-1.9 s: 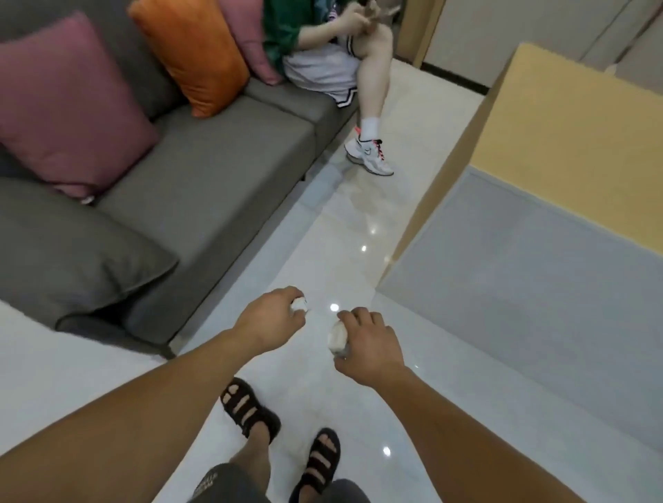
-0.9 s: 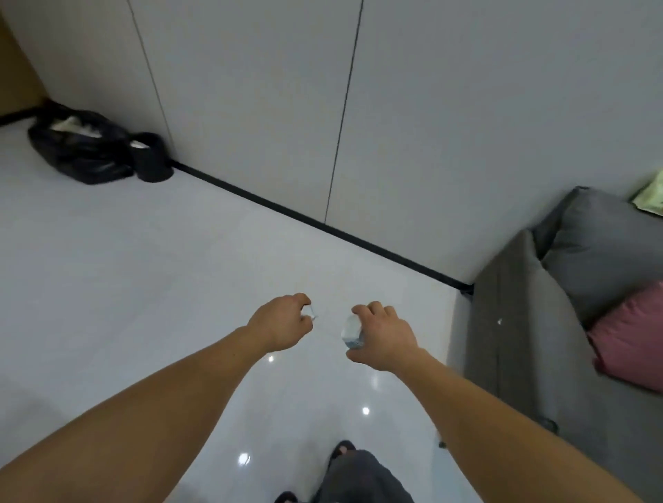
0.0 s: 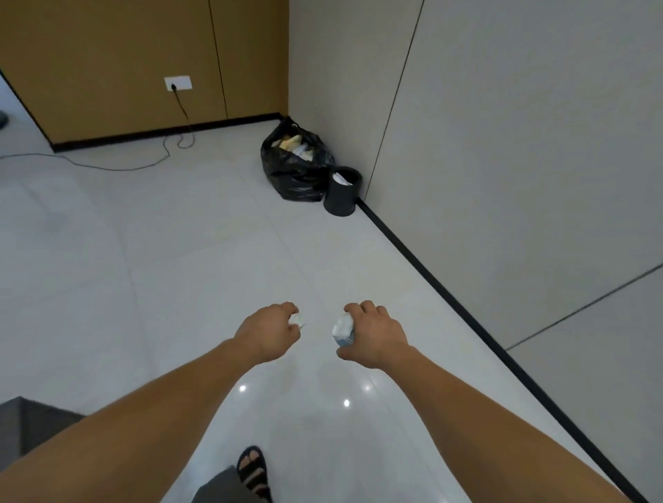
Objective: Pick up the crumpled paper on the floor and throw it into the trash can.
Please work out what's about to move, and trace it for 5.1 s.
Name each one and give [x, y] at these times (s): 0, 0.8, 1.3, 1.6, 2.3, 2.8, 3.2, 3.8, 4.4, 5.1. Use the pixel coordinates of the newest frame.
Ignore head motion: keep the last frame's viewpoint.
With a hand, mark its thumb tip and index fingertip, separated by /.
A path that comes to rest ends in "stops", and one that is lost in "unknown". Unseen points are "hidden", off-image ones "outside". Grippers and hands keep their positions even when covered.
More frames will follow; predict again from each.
white crumpled paper wad: [296, 320] [277, 148] [288, 108] [310, 98] [341, 108] [347, 155] hidden hidden hidden hidden
crushed blue and white paper cup: [343, 330] [311, 161] [313, 118] [325, 108] [349, 114] [350, 161] hidden hidden hidden hidden
left hand: [296, 322]/[296, 310] [278, 146]/[279, 146] [288, 105]/[290, 106] [310, 97]/[312, 98] [340, 106]/[342, 109] [346, 153]/[349, 155] [345, 142]/[349, 144] [357, 94]/[365, 97] [375, 106]/[391, 111] [385, 188]/[406, 202]
right hand: [338, 349]/[346, 306] [306, 168]/[313, 150] [307, 123]/[316, 113] [319, 111]/[331, 104] [343, 115]/[354, 112] [346, 161]/[355, 159] [348, 152]/[359, 151] [357, 102]/[373, 100] [363, 120]/[384, 126] [352, 204]/[369, 224]

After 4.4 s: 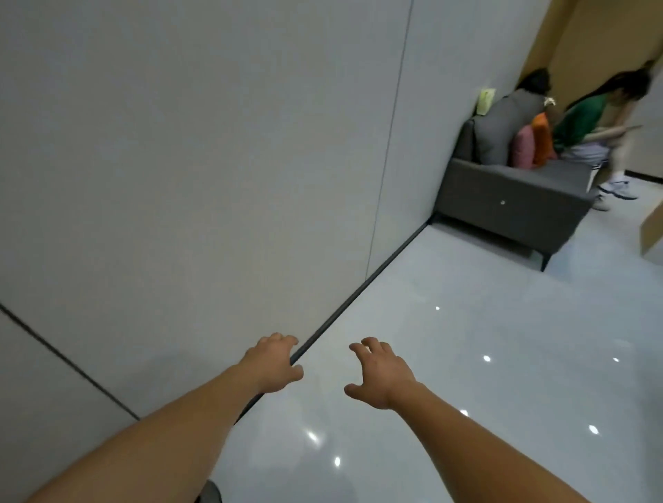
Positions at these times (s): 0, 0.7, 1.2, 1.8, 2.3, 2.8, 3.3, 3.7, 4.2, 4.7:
left hand: [304, 366]/[296, 336] [539, 306]/[531, 287] [591, 254]/[586, 244] outside/[658, 215] outside outside outside outside outside outside
right hand: [346, 384]/[352, 341] [576, 343]/[586, 318] [627, 288]/[645, 277] outside outside outside outside outside outside outside

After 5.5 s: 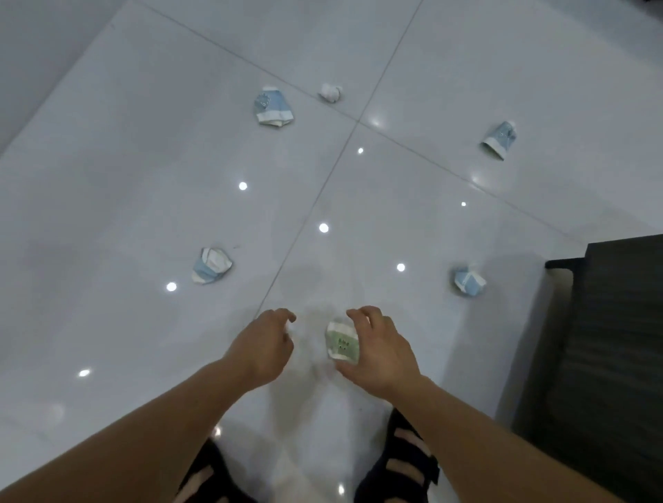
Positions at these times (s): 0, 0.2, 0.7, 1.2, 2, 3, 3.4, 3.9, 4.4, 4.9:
white crumpled paper wad: [288, 328] [269, 343] [300, 337] hidden hidden hidden hidden hidden hidden hidden
crushed green and white paper cup: [342, 341] [338, 343] [367, 341] hidden hidden hidden hidden hidden hidden hidden
left hand: [286, 331]/[294, 313] [262, 347]/[271, 330] [292, 351]/[309, 328] unknown
right hand: [332, 359]/[347, 309] [328, 365]/[335, 321] [365, 372]/[371, 314] unknown

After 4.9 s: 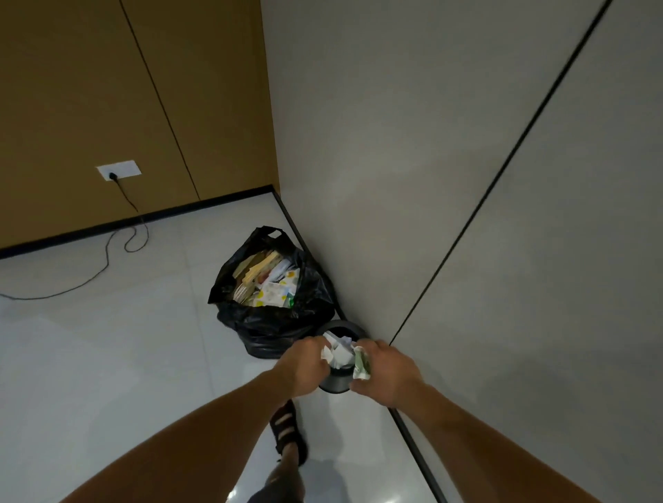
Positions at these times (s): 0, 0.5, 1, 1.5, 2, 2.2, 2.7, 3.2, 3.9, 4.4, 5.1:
white crumpled paper wad: [327, 355] [336, 319] hidden hidden hidden hidden hidden hidden hidden hidden hidden
crushed green and white paper cup: [362, 363] [351, 324] [347, 331] hidden hidden hidden hidden hidden hidden hidden hidden
left hand: [324, 361]/[327, 351] [334, 316]/[336, 311] [332, 330]/[331, 322] [308, 286]/[302, 271] [250, 331]/[228, 316] [184, 410]/[146, 398] unknown
right hand: [351, 381]/[356, 341] [341, 329]/[351, 316] [339, 340]/[353, 321] [312, 300]/[325, 276] [278, 329]/[271, 289] [218, 401]/[197, 350] unknown

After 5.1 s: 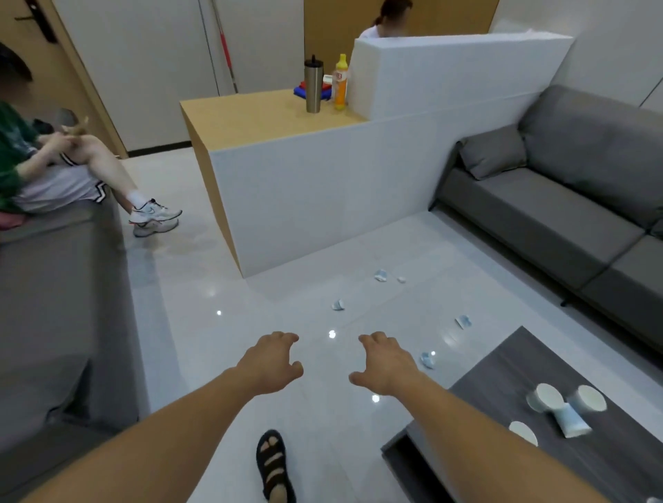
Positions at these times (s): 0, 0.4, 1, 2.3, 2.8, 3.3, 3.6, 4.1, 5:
crumpled blue and white paper cup: [339, 306] [339, 306] [339, 306] [359, 278] [355, 266] [377, 241] [404, 208] [412, 187] [392, 426]
flattened blue and white paper cup: [381, 276] [381, 276] [381, 276] [381, 276] [381, 276] [391, 252] [414, 218] [418, 204] [334, 459]
left hand: [301, 362]/[295, 332] [311, 251]/[310, 236] [345, 198]/[344, 194] [362, 273]/[362, 274] [357, 265]/[358, 263] [379, 239]/[381, 238] [406, 206]/[409, 206] [410, 185]/[418, 187] [378, 409]/[399, 430]
right hand: [350, 374]/[362, 333] [336, 268]/[350, 248] [361, 220]/[371, 212] [355, 277]/[363, 272] [372, 274]/[382, 266] [386, 249]/[395, 246] [409, 215]/[423, 212] [409, 198]/[434, 196] [330, 429]/[364, 490]

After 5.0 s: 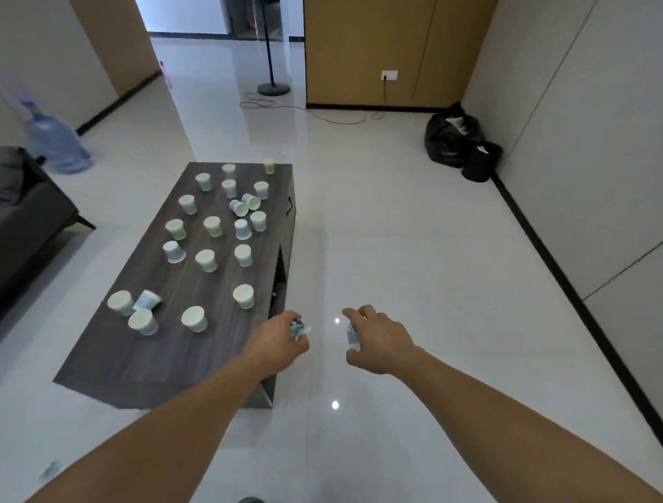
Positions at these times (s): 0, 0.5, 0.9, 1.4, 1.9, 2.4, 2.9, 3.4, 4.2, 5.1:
crumpled blue and white paper cup: [299, 330] [363, 232] [412, 186] [457, 146] [480, 118] [498, 97] [504, 84] [503, 103] [489, 131] hidden
flattened blue and white paper cup: [352, 335] [409, 239] [445, 200] [489, 149] [504, 121] [521, 97] [519, 84] hidden hidden hidden
left hand: [305, 335]/[301, 318] [367, 229]/[365, 223] [417, 182]/[415, 179] [463, 141]/[461, 139] [484, 111]/[483, 111] [504, 91]/[501, 92] [507, 78]/[505, 80] [506, 98]/[504, 100] [491, 127]/[489, 128] [490, 72]/[479, 72]
right hand: [346, 351]/[345, 307] [402, 246]/[407, 222] [438, 202]/[445, 186] [484, 152]/[489, 139] [499, 123]/[505, 115] [518, 98]/[520, 92] [515, 84]/[519, 80] [511, 101]/[515, 100] [495, 131]/[500, 131] [498, 73]/[490, 70]

